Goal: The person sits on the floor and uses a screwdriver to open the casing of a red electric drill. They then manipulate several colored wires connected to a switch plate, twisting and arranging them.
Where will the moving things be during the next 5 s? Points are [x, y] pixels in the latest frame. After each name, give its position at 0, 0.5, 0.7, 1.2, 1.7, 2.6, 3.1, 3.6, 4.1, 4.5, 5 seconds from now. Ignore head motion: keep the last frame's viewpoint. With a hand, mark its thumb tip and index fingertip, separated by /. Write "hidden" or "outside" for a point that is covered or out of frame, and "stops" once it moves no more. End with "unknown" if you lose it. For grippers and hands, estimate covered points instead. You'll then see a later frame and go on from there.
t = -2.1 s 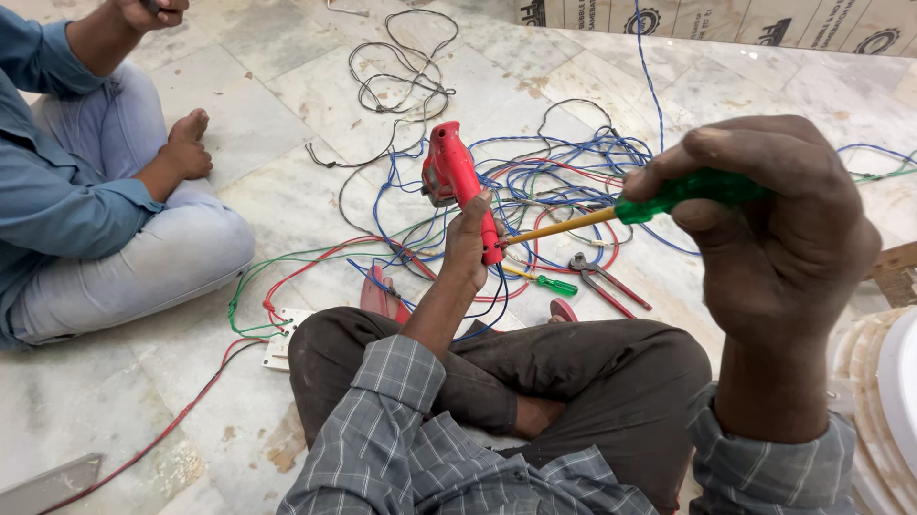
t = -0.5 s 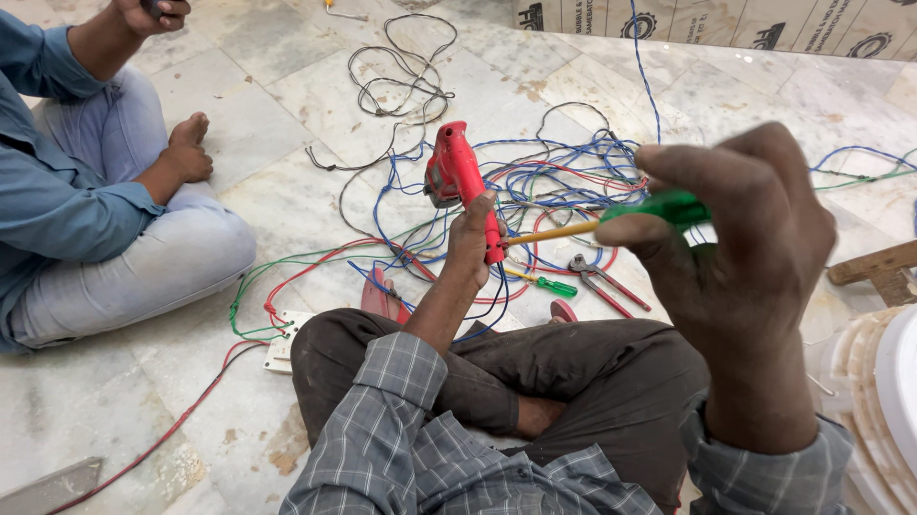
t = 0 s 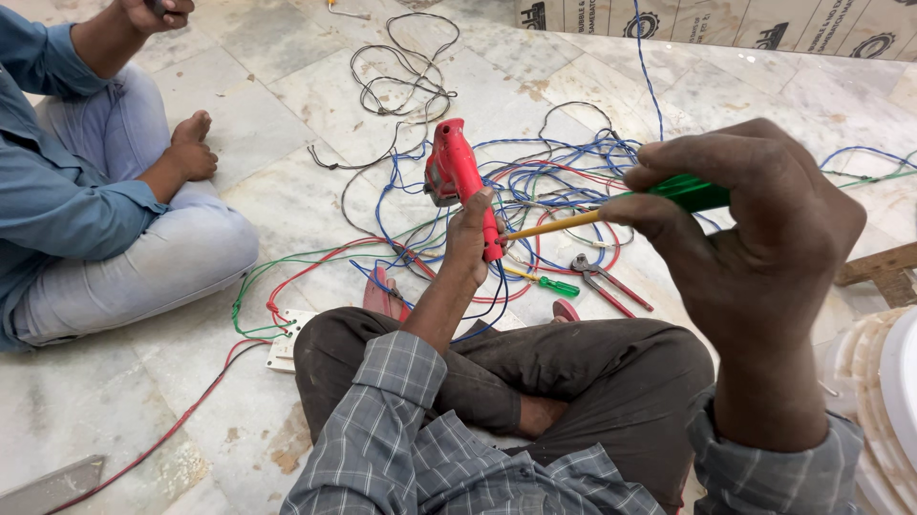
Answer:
red electric drill: [460, 172] [463, 171] [463, 172] [464, 175] [466, 177] [481, 182] [485, 184] stops
long yellow screwdriver with green handle: [609, 213] [594, 210] [595, 208] [593, 206] [604, 204] [656, 248] [652, 268] [650, 281] [656, 276] [645, 276] [650, 293]
left hand: [485, 190]/[491, 209] [489, 191]/[492, 208] [490, 192]/[493, 209] [490, 197]/[492, 211] [491, 201]/[496, 222] [514, 214]/[512, 230] [516, 218]/[514, 230] [521, 223]/[517, 237] stops
right hand: [602, 196]/[651, 150] [590, 216]/[631, 147] [587, 192]/[638, 96] [633, 196]/[642, 168] [658, 215]/[659, 170] [712, 264]/[651, 225] [730, 304]/[672, 246] [742, 307]/[665, 274] [768, 314]/[685, 266] [742, 301]/[665, 264] [735, 329]/[713, 304]

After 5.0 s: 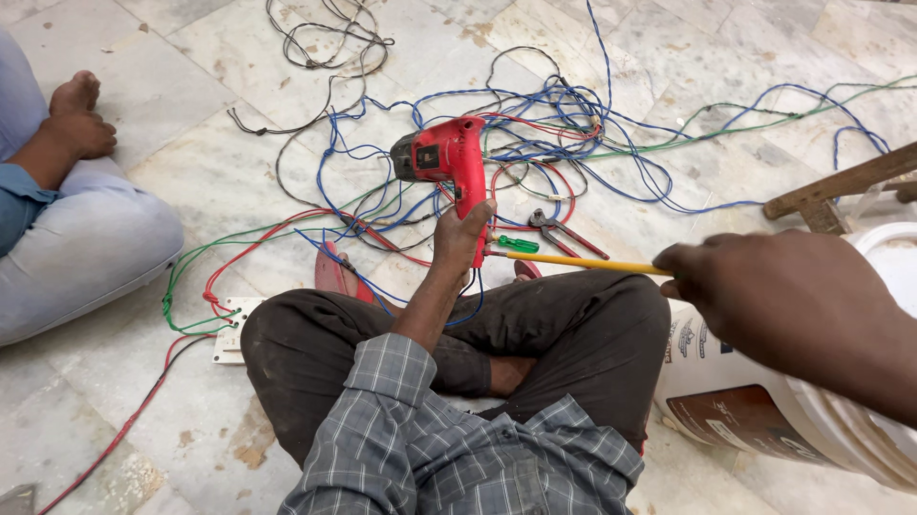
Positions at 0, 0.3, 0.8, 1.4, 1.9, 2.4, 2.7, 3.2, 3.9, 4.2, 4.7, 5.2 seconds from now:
red electric drill: [456, 162] [462, 165] [456, 167] [459, 176] [452, 177] [450, 182] [451, 181] [448, 181] [443, 180] [441, 179] [421, 170] [361, 152]
long yellow screwdriver with green handle: [630, 267] [625, 286] [620, 291] [602, 296] [602, 312] [604, 323] [597, 314] [602, 320] [599, 310] [590, 295] [620, 297] [462, 191]
left hand: [492, 204]/[486, 214] [499, 213]/[493, 221] [489, 210]/[483, 221] [487, 231]/[482, 238] [484, 232]/[476, 238] [483, 235]/[478, 240] [484, 238]/[478, 242] [479, 234]/[474, 239] [476, 233]/[471, 238] [474, 230]/[470, 236] [453, 212]/[453, 227] [381, 188]/[399, 206]
right hand: [715, 301]/[692, 276] [715, 319]/[686, 293] [715, 342]/[660, 298] [695, 379]/[636, 306] [688, 362]/[650, 320] [641, 349]/[640, 328] [693, 371]/[633, 324] [644, 347]/[650, 332] [633, 340]/[629, 309] [679, 341]/[628, 296] [677, 307]/[682, 321] [453, 225]/[464, 228]

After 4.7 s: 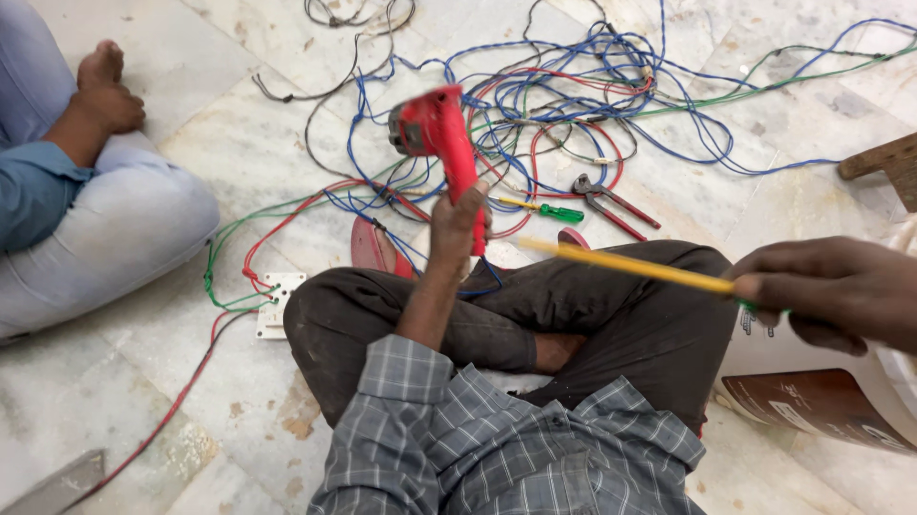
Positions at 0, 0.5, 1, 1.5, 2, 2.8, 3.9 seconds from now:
red electric drill: [444, 137] [379, 121] [392, 98] [420, 73] [461, 77] [465, 88] [466, 88]
long yellow screwdriver with green handle: [666, 273] [488, 155] [517, 150] [549, 144] [530, 148] [497, 150] [484, 161]
left hand: [481, 184]/[480, 198] [402, 161]/[422, 179] [422, 147]/[437, 171] [455, 111]/[470, 134] [500, 118]/[512, 134] [505, 130]/[514, 146] [502, 129]/[516, 152]
right hand: [734, 285]/[737, 299] [479, 193]/[491, 195] [462, 203]/[468, 204] [529, 184]/[525, 182] [509, 191]/[515, 175] [503, 188]/[514, 180] [510, 195]/[520, 188]

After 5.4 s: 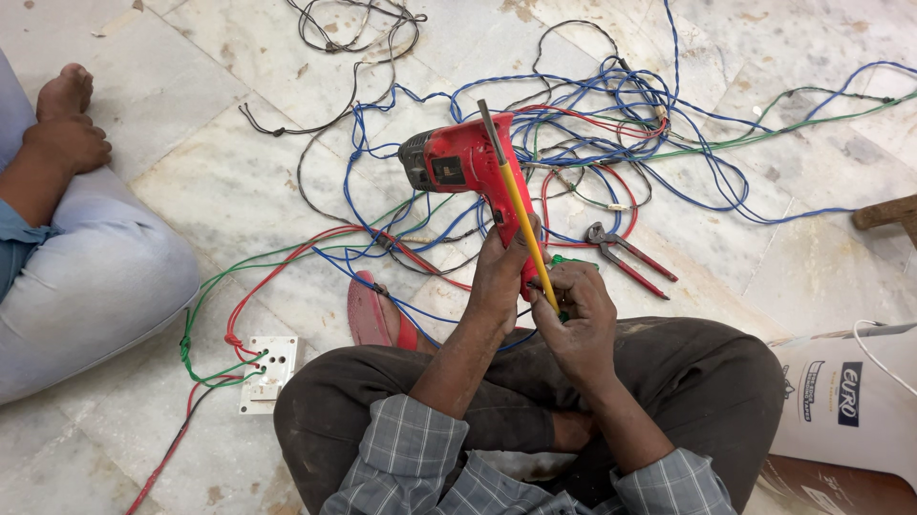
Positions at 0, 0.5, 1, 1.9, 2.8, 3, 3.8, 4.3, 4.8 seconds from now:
red electric drill: [484, 164] [484, 166] [481, 167] [476, 168] [447, 192] [432, 212] [460, 207] [461, 206] [434, 197]
long yellow screwdriver with green handle: [530, 240] [537, 234] [551, 235] [507, 242] [708, 457] [691, 503] [716, 475] [721, 399] [496, 246]
left hand: [525, 220]/[535, 227] [523, 222]/[531, 226] [516, 220]/[525, 225] [511, 221]/[521, 235] [486, 238]/[496, 251] [470, 253]/[482, 265] [501, 258]/[504, 265] [502, 258]/[502, 264] [469, 251]/[472, 259]
right hand: [533, 295]/[538, 281] [533, 300]/[545, 279] [528, 301]/[545, 280] [521, 293]/[533, 285] [704, 497]/[690, 433] outside/[687, 473] outside/[748, 461] [726, 426]/[725, 395] [524, 274]/[519, 258]

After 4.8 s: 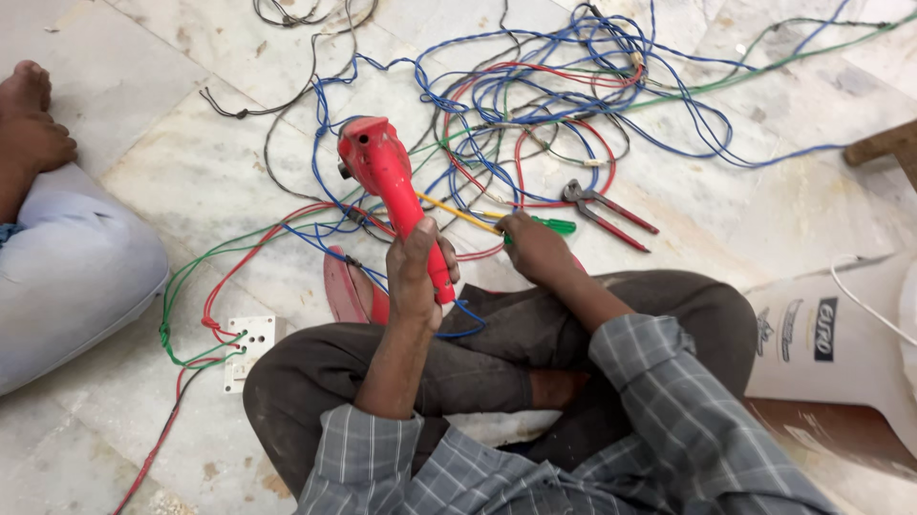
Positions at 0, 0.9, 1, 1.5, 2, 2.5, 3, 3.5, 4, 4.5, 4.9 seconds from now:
red electric drill: [387, 172] [390, 163] [398, 159] [446, 174] [445, 170] stops
long yellow screwdriver with green handle: [466, 217] [427, 241] stops
short yellow screwdriver with green handle: [542, 223] [570, 276] [571, 309] [563, 356] [562, 343] [571, 328] [575, 327] [565, 325] [561, 321] [567, 326] [577, 326]
left hand: [426, 224]/[435, 232] [435, 215]/[447, 222] [447, 214]/[456, 221] [488, 228]/[497, 229] [487, 228]/[496, 228] [484, 227]/[494, 228] [480, 226]/[493, 225] [482, 225]/[493, 226] [471, 222]/[491, 228] stops
right hand: [502, 243]/[497, 228] [604, 304]/[600, 279] [604, 342]/[594, 313] [599, 389]/[585, 360] [597, 379]/[582, 348] [632, 364]/[592, 323] [629, 365]/[595, 321] [636, 370]/[585, 316] [621, 357]/[577, 308] [626, 366]/[588, 322] [597, 357]/[623, 336]

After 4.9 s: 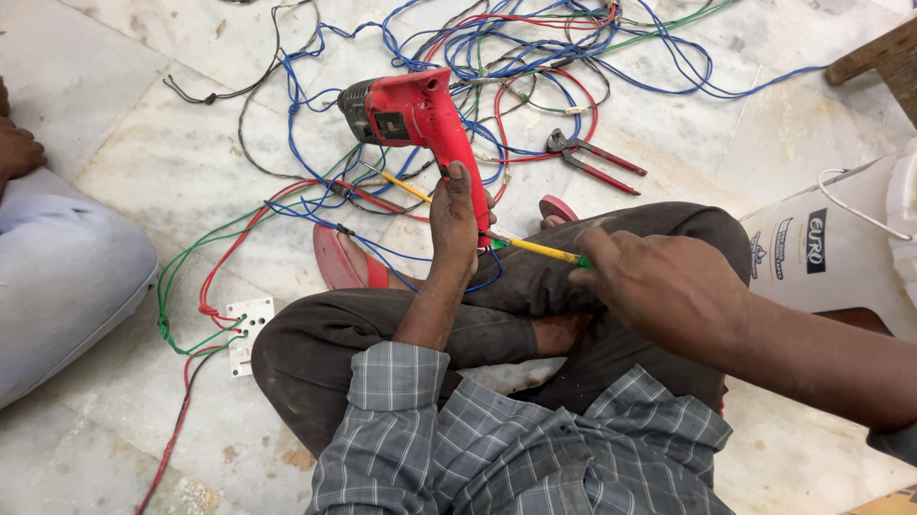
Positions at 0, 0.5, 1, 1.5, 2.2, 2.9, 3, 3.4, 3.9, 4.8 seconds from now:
red electric drill: [428, 119] [422, 118] [421, 117] [424, 120] [419, 120] [420, 125] [416, 123] [399, 117] [386, 125] [362, 141]
short yellow screwdriver with green handle: [569, 257] [568, 266] [558, 256] [556, 258] [554, 258] [531, 262] [534, 265] [573, 173] [448, 133] [408, 147]
left hand: [451, 169]/[477, 185] [444, 166]/[471, 183] [443, 166]/[472, 183] [444, 168]/[474, 189] [437, 168]/[469, 184] [468, 167]/[469, 185] [459, 163]/[464, 181] [447, 161]/[456, 173] [468, 198]/[456, 171] [306, 120]/[348, 119]
right hand: [590, 286]/[614, 264] [607, 296]/[600, 251] [619, 292]/[589, 249] [609, 297]/[566, 264] [600, 293]/[556, 256] [581, 303]/[546, 261] [555, 290]/[544, 258] [592, 192]/[600, 190] [430, 186]/[435, 138] [390, 187]/[398, 145]

